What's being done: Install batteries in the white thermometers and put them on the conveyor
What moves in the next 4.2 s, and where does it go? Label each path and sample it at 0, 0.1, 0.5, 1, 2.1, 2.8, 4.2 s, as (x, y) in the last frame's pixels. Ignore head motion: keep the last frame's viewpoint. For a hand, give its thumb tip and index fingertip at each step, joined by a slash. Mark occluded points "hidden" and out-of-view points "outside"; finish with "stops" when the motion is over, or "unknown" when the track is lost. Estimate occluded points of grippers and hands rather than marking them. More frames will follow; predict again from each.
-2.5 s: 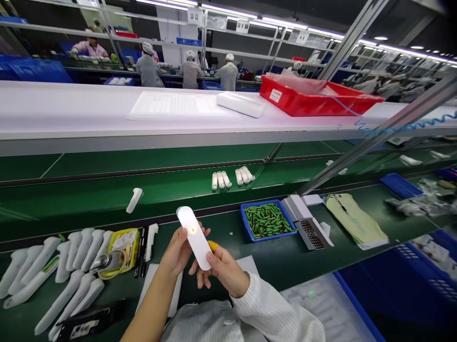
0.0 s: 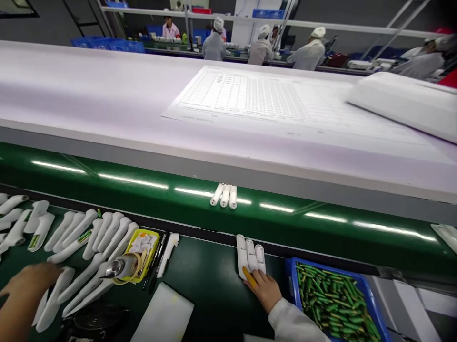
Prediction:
white thermometer: (217, 195) (217, 195) hidden hidden outside hidden outside
right hand: (247, 279)/(242, 272) (246, 283)/(241, 276) (309, 297)/(307, 288) (305, 295)/(309, 290) outside unknown

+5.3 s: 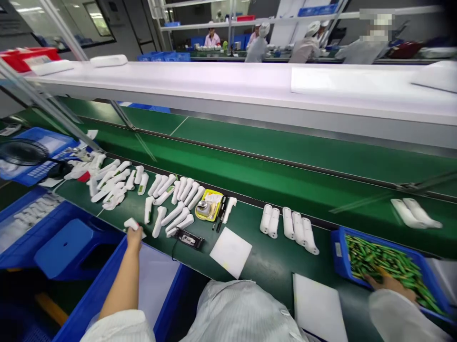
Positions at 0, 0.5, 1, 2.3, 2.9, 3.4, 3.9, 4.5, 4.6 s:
white thermometer: (131, 225) (142, 220) stops
white thermometer: (266, 219) (266, 219) (264, 220) (265, 257) (279, 266) (281, 268) (296, 273) (325, 261) (315, 261)
green battery: hidden hidden hidden (286, 289) (297, 294) (296, 291) hidden hidden hidden
green battery: hidden hidden hidden hidden (339, 324) (308, 293) hidden hidden hidden
left hand: (141, 218)/(138, 219) (198, 205)/(199, 197) (268, 228)/(263, 223) (253, 222)/(262, 221) (259, 225)/(270, 224) (258, 227)/(268, 226) (268, 226)/(275, 221) (314, 251)/(307, 235) (308, 255)/(302, 237)

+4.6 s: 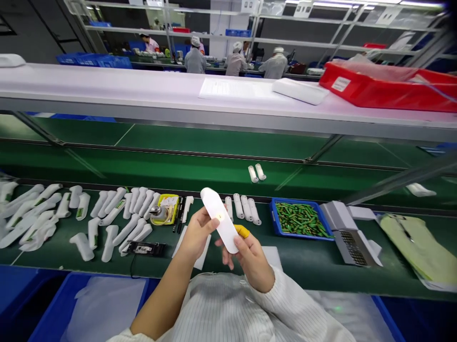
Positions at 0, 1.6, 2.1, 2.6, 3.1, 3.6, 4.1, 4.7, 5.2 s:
white thermometer: (220, 220) hidden hidden hidden hidden (89, 245) stops
white thermometer: (253, 174) (253, 174) (241, 162) (223, 198) (214, 201) (230, 219) (214, 226) (216, 232) (210, 227)
white thermometer: (261, 172) (261, 172) (245, 165) (223, 203) (219, 205) stops
green battery: hidden hidden hidden hidden (290, 216) (249, 232) (217, 235) (215, 239) (213, 237)
green battery: hidden hidden hidden hidden hidden hidden hidden (241, 240) (242, 222)
left hand: (220, 219)/(224, 209) (229, 180)/(234, 173) (237, 181)/(237, 177) (213, 216)/(216, 208) (196, 194)/(193, 189) (201, 195)/(211, 190) (189, 199)/(198, 195) (187, 197)/(198, 196) (183, 198)/(194, 200)

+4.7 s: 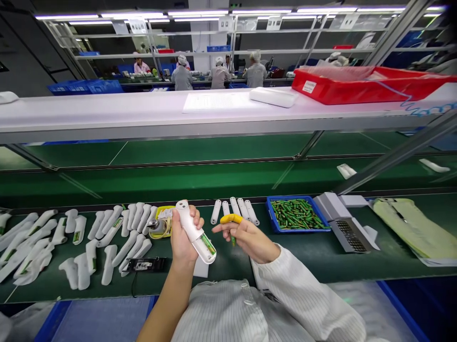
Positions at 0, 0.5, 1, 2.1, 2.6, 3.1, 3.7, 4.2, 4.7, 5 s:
white thermometer: (196, 232) (195, 231) (198, 232) (214, 202) (200, 180) (166, 181) stops
white thermometer: (216, 212) (216, 212) (216, 212) (216, 212) (216, 212) (214, 208) (209, 212) (209, 224) (206, 220) (220, 206)
green battery: (233, 240) (232, 223) (210, 237) hidden hidden hidden hidden hidden hidden hidden
green battery: hidden hidden hidden hidden hidden hidden (219, 229) (219, 240) hidden hidden
left hand: (177, 206)/(188, 204) (174, 208)/(185, 208) (178, 210)/(191, 214) (209, 195)/(214, 200) (205, 187)/(202, 183) (213, 216)/(210, 208) (195, 195)/(204, 188) (191, 201)/(201, 196) (185, 205)/(200, 207) (205, 200)/(211, 194)
right hand: (226, 228)/(221, 225) (228, 229)/(226, 218) (208, 244)/(207, 237) (242, 211)/(238, 215) (276, 217)/(279, 214) (278, 204)/(281, 204) (221, 242)/(217, 243) (234, 232)/(231, 227) (215, 241)/(212, 231) (226, 229)/(222, 217)

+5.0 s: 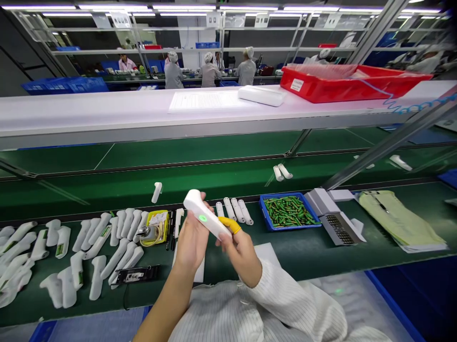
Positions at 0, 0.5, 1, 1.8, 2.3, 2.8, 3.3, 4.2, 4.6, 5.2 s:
white thermometer: (220, 209) (220, 209) (220, 209) (211, 214) (201, 227) (201, 238) (207, 236) (185, 250) (185, 245) (186, 224)
white thermometer: (207, 217) (208, 221) (196, 191) (128, 187) stops
green battery: hidden hidden hidden hidden hidden hidden (216, 244) (205, 253) (206, 248) hidden
left hand: (194, 208)/(201, 200) (209, 215)/(213, 209) (204, 189)/(202, 187) (209, 226)/(208, 224) (189, 220)/(187, 216) (188, 220)/(195, 213) (186, 212)/(195, 206) (172, 216)/(183, 212) (165, 217)/(176, 211) (175, 208)/(191, 203)
right hand: (218, 236)/(213, 222) (222, 226)/(212, 232) (273, 213)/(276, 210) (277, 205)/(280, 204) (275, 200)/(278, 199) unknown

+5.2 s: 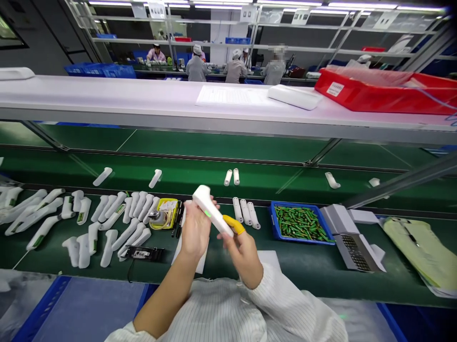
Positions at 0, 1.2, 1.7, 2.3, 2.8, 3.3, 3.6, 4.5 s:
white thermometer: (212, 212) (201, 167) (182, 176) stops
white thermometer: (228, 178) (228, 178) (206, 171) (212, 188) (217, 183) (230, 192) (228, 209) (233, 236)
white thermometer: (236, 177) (236, 177) (205, 159) (218, 186) (225, 203) stops
green battery: hidden hidden hidden hidden (312, 256) (297, 234) (235, 228) (225, 241)
left hand: (192, 197)/(207, 195) (212, 183)/(211, 177) (217, 182)/(221, 178) (220, 208)/(221, 202) (216, 192)/(214, 188) (219, 187)/(216, 181) (207, 191)/(216, 188) (203, 202)/(210, 200)

